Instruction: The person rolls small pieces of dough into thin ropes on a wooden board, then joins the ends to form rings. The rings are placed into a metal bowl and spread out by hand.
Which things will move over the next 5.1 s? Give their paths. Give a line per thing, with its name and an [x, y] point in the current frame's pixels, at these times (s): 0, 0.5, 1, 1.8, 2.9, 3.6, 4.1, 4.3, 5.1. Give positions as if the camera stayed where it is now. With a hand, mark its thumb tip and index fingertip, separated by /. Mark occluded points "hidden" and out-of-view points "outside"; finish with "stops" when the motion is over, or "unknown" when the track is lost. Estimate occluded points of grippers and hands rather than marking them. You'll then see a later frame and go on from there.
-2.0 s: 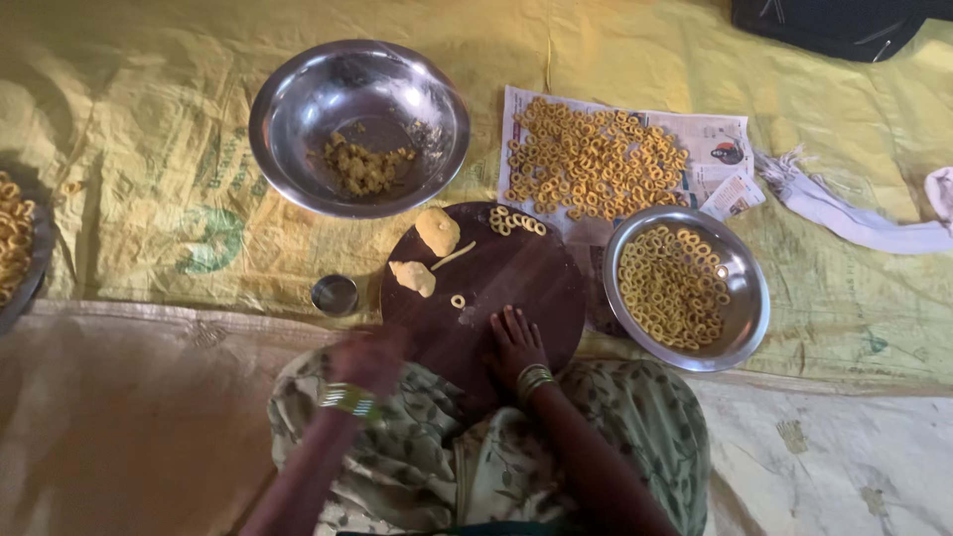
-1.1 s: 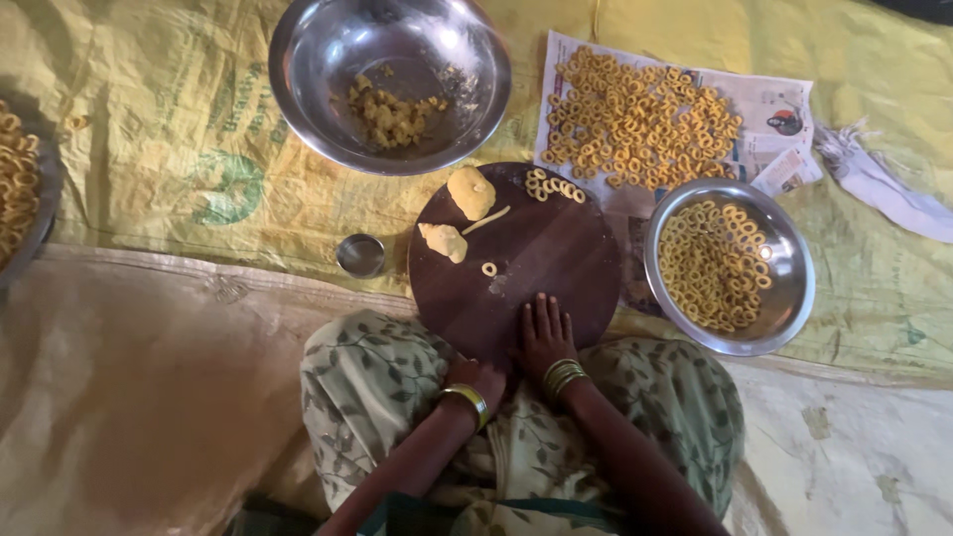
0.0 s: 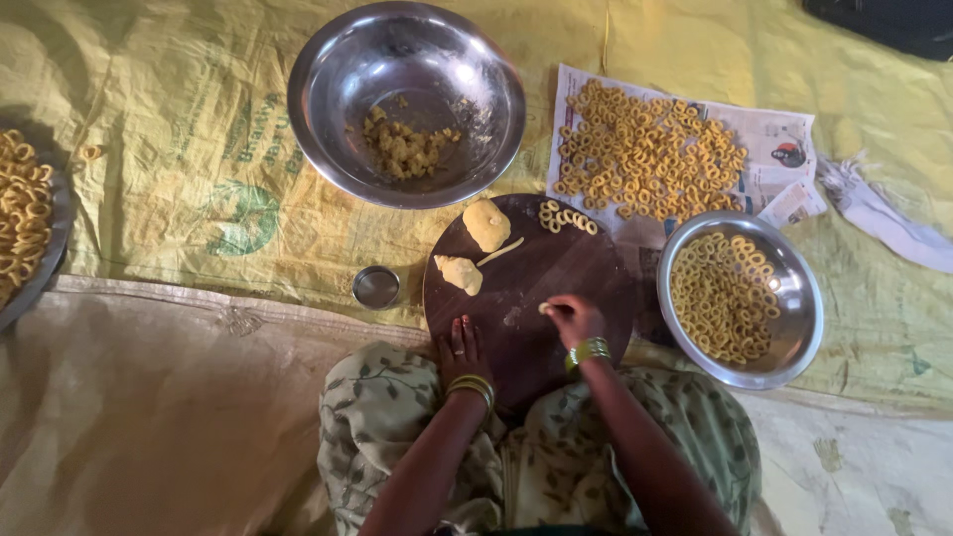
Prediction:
small dough ring: [545, 308] [598, 257] [597, 245] [588, 240] stops
thin dough rope: [500, 252] [500, 252] [500, 252] [499, 256] [542, 291] [543, 297] [538, 319] [536, 318] [532, 309]
left hand: [494, 367]/[476, 323] [484, 354]/[486, 324] [517, 403]/[482, 330] [495, 368]/[485, 331] [506, 377]/[487, 326] [495, 372]/[486, 331] [512, 378]/[486, 321] [512, 384]/[484, 327] [483, 365]/[481, 330]
right hand: [548, 308]/[552, 299] [602, 258]/[609, 254] [600, 245]/[603, 241] [529, 264]/[528, 249] [533, 324]/[555, 283] [538, 331]/[558, 287] [561, 362]/[578, 323] [547, 376]/[562, 329] [534, 346]/[549, 305]

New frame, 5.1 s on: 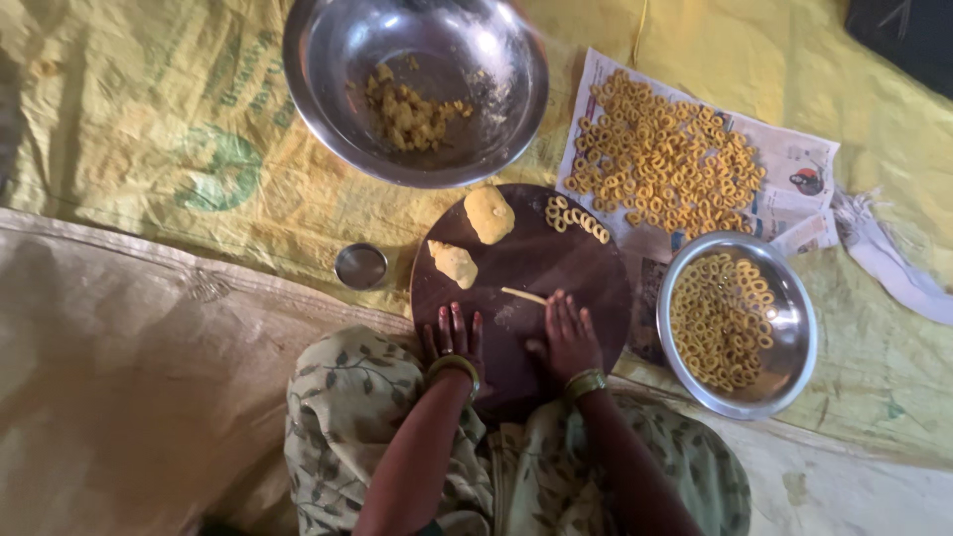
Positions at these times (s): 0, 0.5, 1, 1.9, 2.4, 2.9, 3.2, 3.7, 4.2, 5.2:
thin dough rope: [536, 299] [523, 318] [518, 305] [508, 327] [509, 321] [506, 302] [505, 328] [506, 323] [509, 312] [505, 324]
left hand: [474, 349]/[476, 313] [488, 386]/[470, 308] [479, 370]/[469, 305] [466, 339]/[457, 300] [457, 334]/[450, 299] [445, 346]/[447, 306] [438, 339]/[438, 302] [437, 335]/[440, 305] stops
right hand: [530, 337]/[552, 296] [513, 379]/[540, 330] [505, 348]/[529, 297] [488, 384]/[511, 329] [486, 377]/[502, 321] [478, 327]/[505, 279] [470, 391]/[491, 333] [463, 366]/[486, 311] [462, 337]/[492, 287] [456, 370]/[472, 316]

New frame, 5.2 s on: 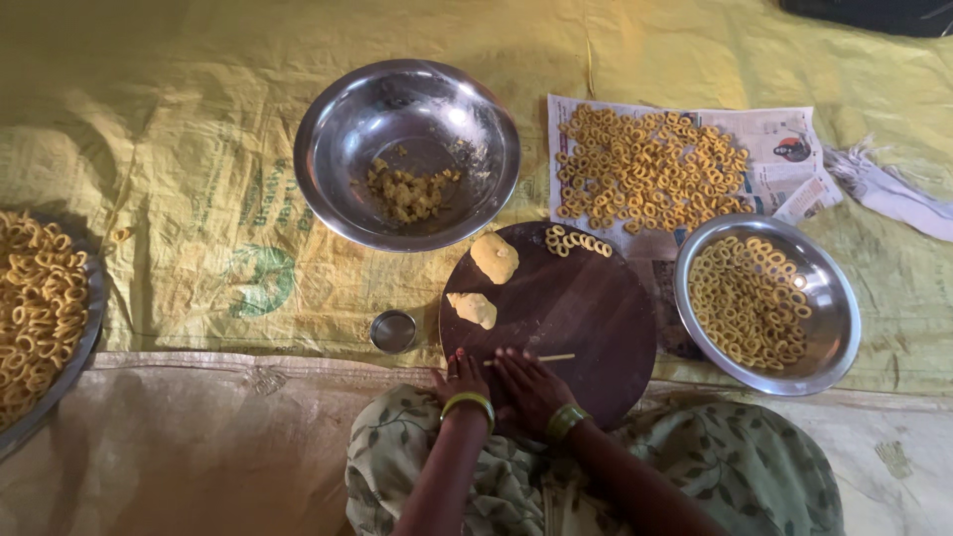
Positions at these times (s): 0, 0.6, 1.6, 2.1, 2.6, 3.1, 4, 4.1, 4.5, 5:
thin dough rope: [530, 359] [530, 357] [526, 365] [571, 355] [571, 347] [577, 335] [567, 355] [566, 342] [562, 351] [556, 342]
left hand: [478, 381]/[470, 352] [471, 385]/[472, 350] [478, 360]/[473, 361] [482, 372]/[473, 355] [479, 379]/[477, 360] [481, 379]/[479, 361] [485, 374]/[479, 359] [485, 376]/[479, 362] [487, 378]/[479, 364] [480, 351]/[458, 323]
right hand: [495, 415]/[497, 359] [495, 403]/[494, 355] [555, 358]/[549, 349] [587, 378]/[574, 348] [538, 386]/[528, 344] [531, 360]/[537, 315] [521, 387]/[514, 349] [523, 357]/[514, 326] [507, 392]/[509, 343] [515, 416]/[513, 363]

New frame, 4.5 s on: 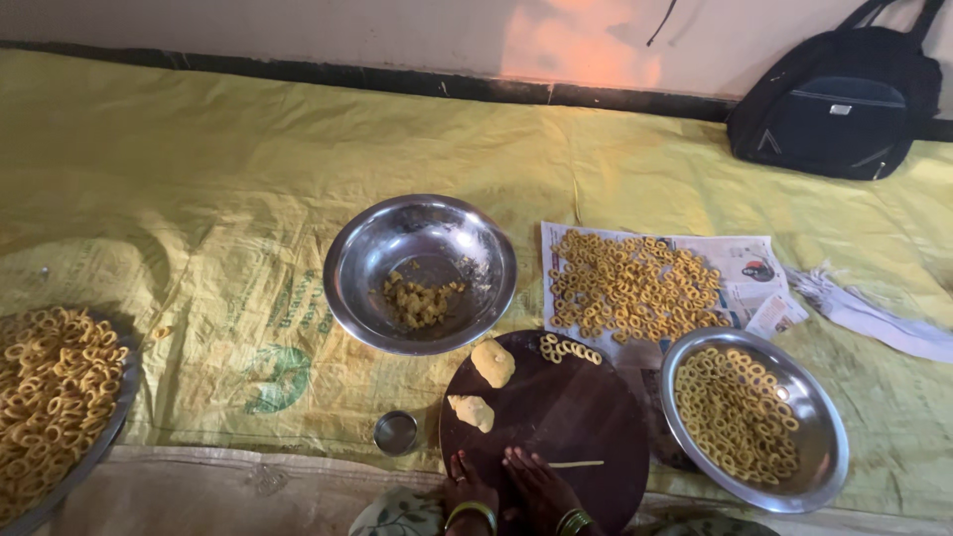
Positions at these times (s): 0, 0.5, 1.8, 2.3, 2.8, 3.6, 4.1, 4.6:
left hand: [482, 493]/[475, 479] [476, 464]/[455, 434] [472, 498]/[458, 456] [497, 498]/[482, 491] [477, 435]/[472, 433] [472, 435]/[482, 445] [468, 436]/[478, 445] [464, 436]/[475, 447]
right hand: [500, 509]/[503, 454] [507, 535]/[506, 475] outside/[506, 489] [551, 492]/[547, 458] [543, 524]/[546, 462] [506, 513]/[507, 453] [522, 493]/[519, 441] [521, 486]/[527, 439]

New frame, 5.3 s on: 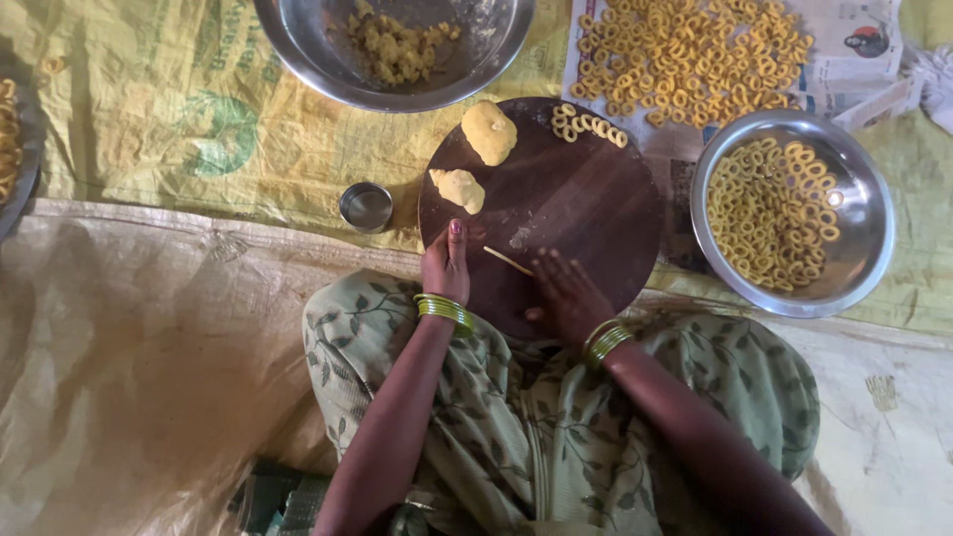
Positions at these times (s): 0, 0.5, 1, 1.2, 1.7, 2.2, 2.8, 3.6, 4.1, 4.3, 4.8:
thin dough rope: [535, 274] [524, 282] [535, 264] [536, 260] [537, 260] [543, 253] [553, 248] [559, 243] [545, 254] [552, 254] [541, 257]
right hand: [530, 315]/[538, 262] [499, 335]/[508, 276] [513, 321]/[533, 263] [514, 316]/[536, 260] [517, 306]/[539, 251] [525, 314]/[545, 263] [533, 299]/[559, 249] [539, 293]/[573, 243] [566, 310]/[592, 252] [539, 322]/[565, 269] [543, 325]/[565, 274]

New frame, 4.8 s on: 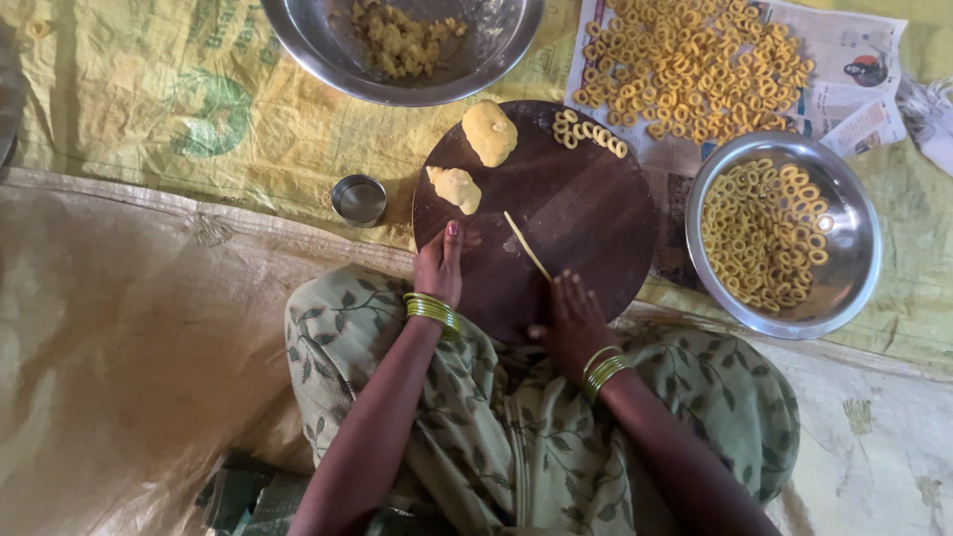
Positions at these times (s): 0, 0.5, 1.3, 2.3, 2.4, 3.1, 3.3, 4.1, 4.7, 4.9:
thin dough rope: [536, 261] [531, 261] [546, 244] [526, 256] [529, 255] [549, 247] [571, 243] [566, 241] [588, 238] [589, 241]
left hand: [452, 221]/[469, 235] [460, 223]/[472, 237] [457, 223]/[466, 237] [455, 223]/[467, 237] [454, 222]/[467, 236] [455, 222]/[467, 238] [455, 222]/[469, 236] [458, 225]/[466, 239] [473, 232]/[474, 241] [471, 232]/[474, 241]
right hand: [534, 328]/[559, 278] [498, 311]/[523, 256] [518, 279]/[547, 230] [489, 308]/[516, 254] [491, 302]/[520, 250] [527, 283]/[563, 238] [578, 254]/[623, 221] [524, 266]/[553, 220] [622, 252]/[660, 227] [566, 289]/[613, 253]

